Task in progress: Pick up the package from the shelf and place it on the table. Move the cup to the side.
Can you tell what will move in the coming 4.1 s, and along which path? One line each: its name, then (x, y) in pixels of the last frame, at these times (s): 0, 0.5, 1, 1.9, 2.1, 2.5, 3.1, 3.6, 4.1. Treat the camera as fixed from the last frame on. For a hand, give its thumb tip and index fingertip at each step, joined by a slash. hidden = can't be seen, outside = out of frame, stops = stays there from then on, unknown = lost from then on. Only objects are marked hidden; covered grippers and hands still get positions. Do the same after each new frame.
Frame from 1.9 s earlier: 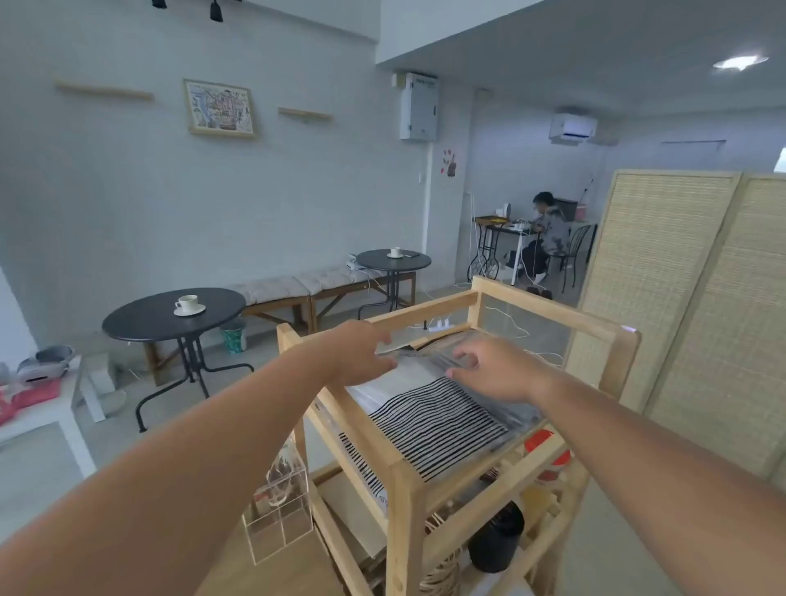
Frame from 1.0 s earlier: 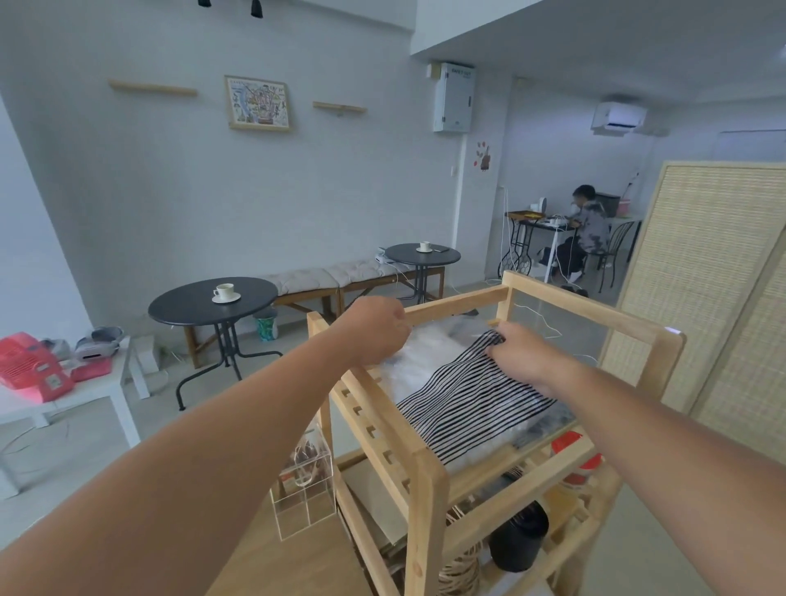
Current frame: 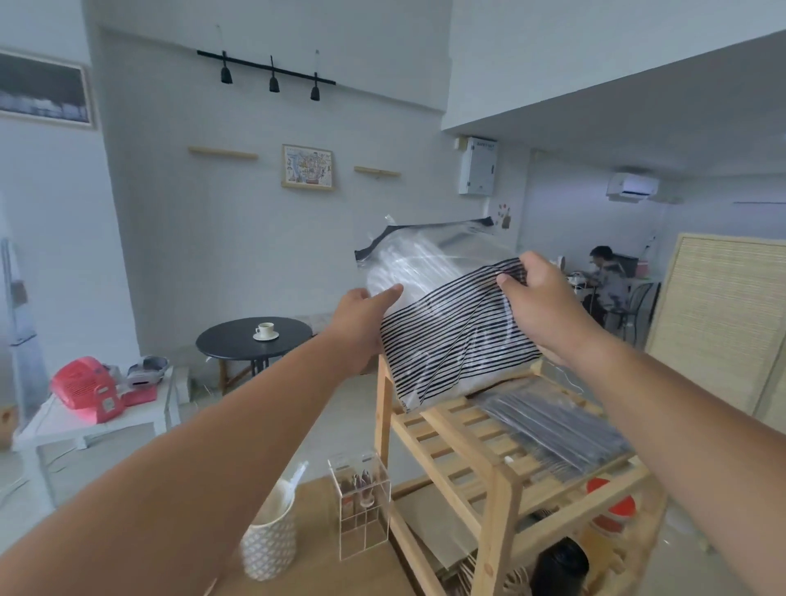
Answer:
striped zip bag: (445, 313) (293, 377) (223, 587) outside outside outside stops
left hand: (397, 286)/(379, 302) (205, 373)/(193, 378) outside outside outside (182, 585)/(176, 575) (253, 556)/(234, 538) (255, 552)/(244, 512) (257, 566)/(244, 524)
right hand: (498, 273)/(499, 280) (305, 361)/(308, 366) (207, 576)/(217, 571) outside outside (265, 574)/(287, 557) (283, 538)/(307, 496) (275, 545)/(289, 501) (274, 564)/(285, 523)

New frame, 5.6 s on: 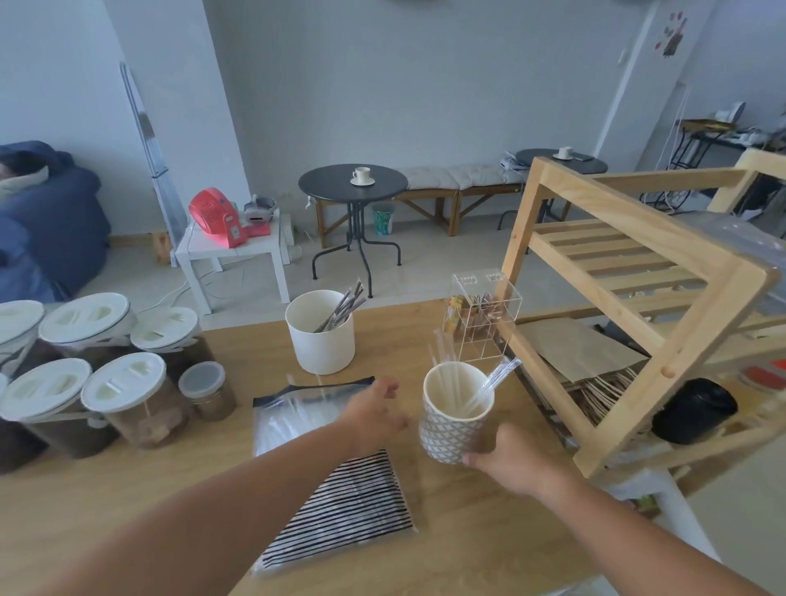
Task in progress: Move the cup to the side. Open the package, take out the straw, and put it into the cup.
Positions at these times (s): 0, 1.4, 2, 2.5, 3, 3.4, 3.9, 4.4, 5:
striped zip bag: (332, 485) (311, 501) (318, 521) (298, 516) (296, 517) (293, 506) (264, 511) (256, 506) (239, 506)
bundle of wrapped clear straws: hidden hidden hidden hidden hidden hidden (354, 492) (348, 492) (334, 494)
left hand: (413, 421)/(396, 383) (293, 442)/(301, 395) (234, 554)/(289, 436) (224, 519)/(272, 432) (235, 506)/(274, 429) (220, 506)/(264, 432) (186, 480)/(244, 436) (290, 539)/(335, 454) (262, 535)/(314, 451)
right hand: (463, 459)/(489, 450) (364, 429)/(357, 440) (377, 491)/(360, 500) (342, 539)/(335, 495) (317, 542)/(311, 468) (377, 501)/(362, 495) (349, 523)/(360, 477) (347, 510)/(347, 481) (339, 514)/(334, 477)

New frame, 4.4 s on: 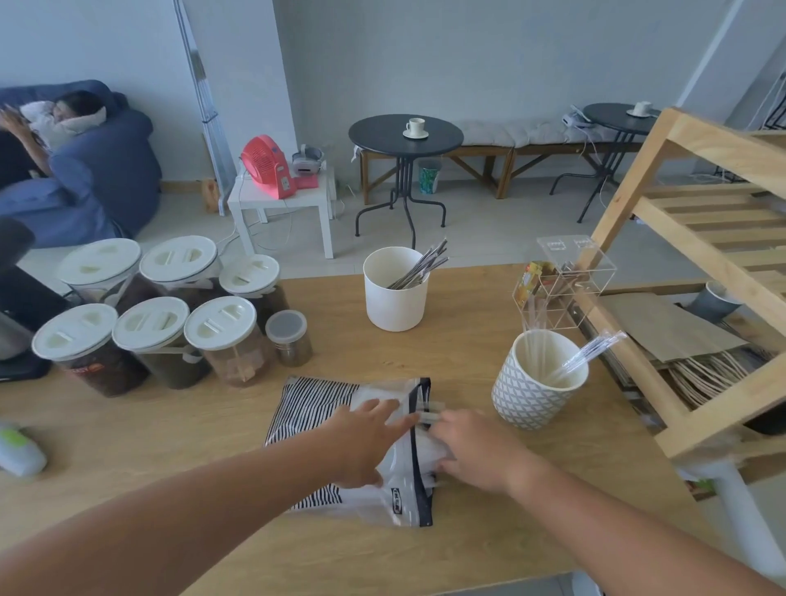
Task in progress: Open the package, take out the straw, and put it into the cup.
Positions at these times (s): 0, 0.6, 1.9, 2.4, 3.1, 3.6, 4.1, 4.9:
striped zip bag: (350, 449) (342, 448) (355, 391) stops
bundle of wrapped clear straws: (430, 445) (414, 445) (452, 347) (428, 355) (402, 354) (455, 331) (573, 292) (581, 324)
left hand: (379, 481)/(419, 408) (351, 474)/(398, 404) (489, 333)/(461, 325) (432, 332)/(430, 335) (390, 314)/(390, 321) (472, 289)/(460, 301) (608, 296)/(588, 300) (594, 346)/(590, 308)
right hand: (431, 461)/(428, 435) (421, 464)/(413, 429) (470, 414)/(450, 404) (437, 415)/(452, 390) (473, 366)/(452, 383) (506, 371)/(460, 378) (654, 362)/(616, 368) (560, 308)/(576, 286)

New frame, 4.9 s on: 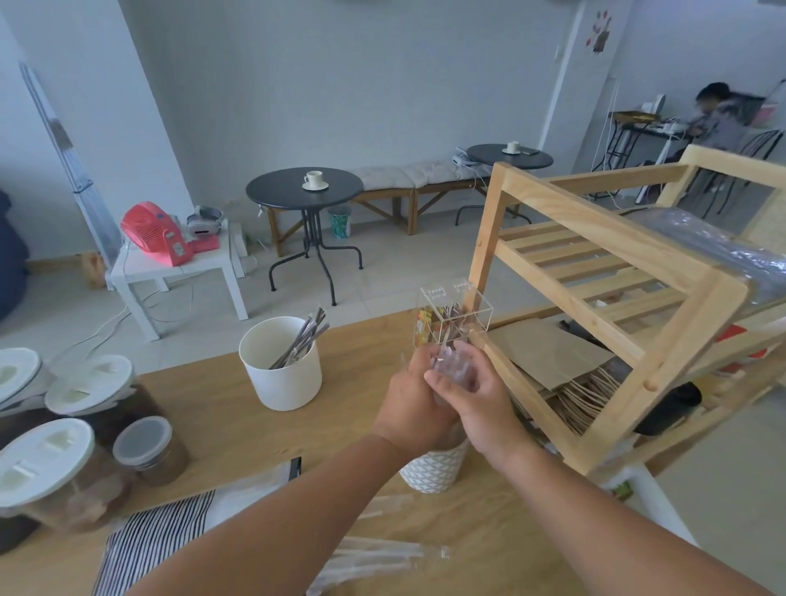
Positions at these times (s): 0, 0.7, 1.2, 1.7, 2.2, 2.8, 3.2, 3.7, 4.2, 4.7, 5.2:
striped zip bag: (196, 522) (196, 522) (196, 522) outside outside outside outside (174, 536) stops
bundle of wrapped clear straws: (450, 387) (419, 403) (429, 405) stops
bundle of wrapped clear straws: (368, 555) (368, 555) (368, 555) (322, 546) (318, 533) (367, 521) (395, 486) (361, 438) (320, 481) (226, 443) (326, 425)
left hand: (471, 403)/(460, 364) (386, 369)/(397, 367) (373, 347)/(390, 356) (274, 448)/(291, 441) (251, 493)/(284, 472) (280, 532)/(291, 510) (276, 515)/(271, 517) (332, 469)/(339, 462) (319, 432)/(307, 446) (195, 385)/(197, 401) (351, 454)/(333, 442)
right hand: (425, 375)/(446, 342) (413, 359)/(411, 354) (440, 349)/(445, 330) outside/(304, 489) (310, 550)/(299, 513) (382, 527)/(377, 532) (450, 513)/(448, 519) (372, 486)/(351, 491) (320, 555)/(315, 550) (327, 564)/(352, 557) (307, 452)/(330, 453)

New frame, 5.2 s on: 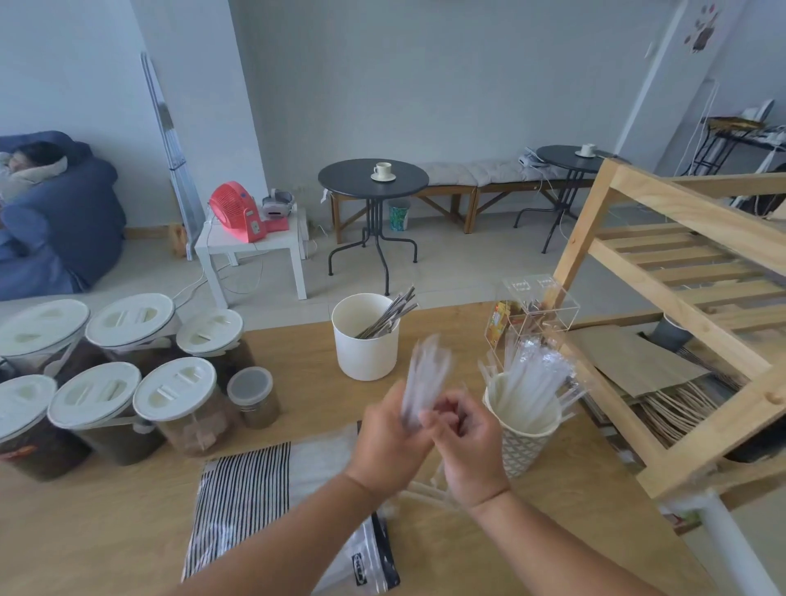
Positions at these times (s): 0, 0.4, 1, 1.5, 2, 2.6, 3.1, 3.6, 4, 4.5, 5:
striped zip bag: (280, 498) (280, 498) (280, 498) (280, 498) (280, 498) (280, 498) (280, 498) (280, 498) (312, 521) (294, 532) (288, 531)
bundle of wrapped clear straws: (421, 393) (421, 411) (563, 287) (605, 315) (593, 314) (533, 369) (533, 373) hidden hidden hidden hidden
left hand: (449, 420)/(433, 407) (442, 438)/(432, 424) (545, 344)/(524, 309) (570, 336)/(540, 316) (523, 384)/(516, 370) (520, 323)/(521, 314) (504, 316)/(517, 308) (454, 346)/(459, 336) (412, 518)/(406, 460) (355, 453)/(361, 417) (285, 468)/(315, 427)
right hand: (425, 407)/(431, 417) (383, 437)/(413, 427) (532, 289)/(522, 315) (592, 281)/(578, 317) (582, 270)/(573, 289) (514, 325)/(552, 288) (553, 308)/(546, 287) (508, 367)/(493, 351) (528, 379)/(513, 379) (488, 383)/(487, 365) (416, 443)/(413, 427)

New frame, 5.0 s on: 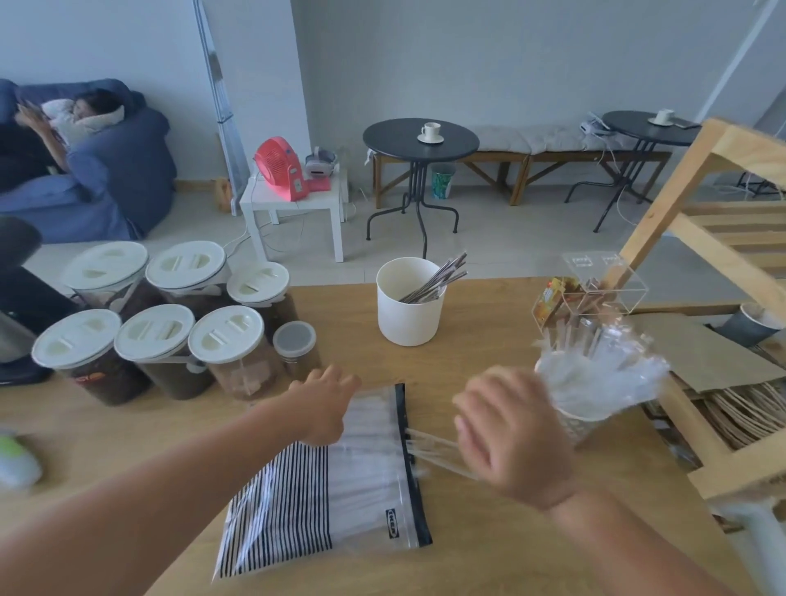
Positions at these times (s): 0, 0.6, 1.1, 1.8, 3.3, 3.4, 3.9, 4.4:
striped zip bag: (332, 479) (313, 487) (316, 485) (322, 478) (307, 434) stops
bundle of wrapped clear straws: hidden hidden hidden hidden (421, 357) (417, 360) (370, 310) (459, 373)
left hand: (326, 420)/(355, 385) (313, 415)/(346, 396) (328, 402)/(333, 410) (332, 392)/(344, 400) (463, 360)/(453, 361) (454, 363)/(443, 365) (397, 296)/(393, 304) (493, 385)/(473, 369)
right hand: (462, 412)/(461, 396) (401, 487)/(385, 455) (382, 467)/(359, 416) (396, 450)/(391, 428) (433, 412)/(426, 403) (427, 412)/(425, 412) (457, 416)/(454, 435) (479, 327)/(458, 323)

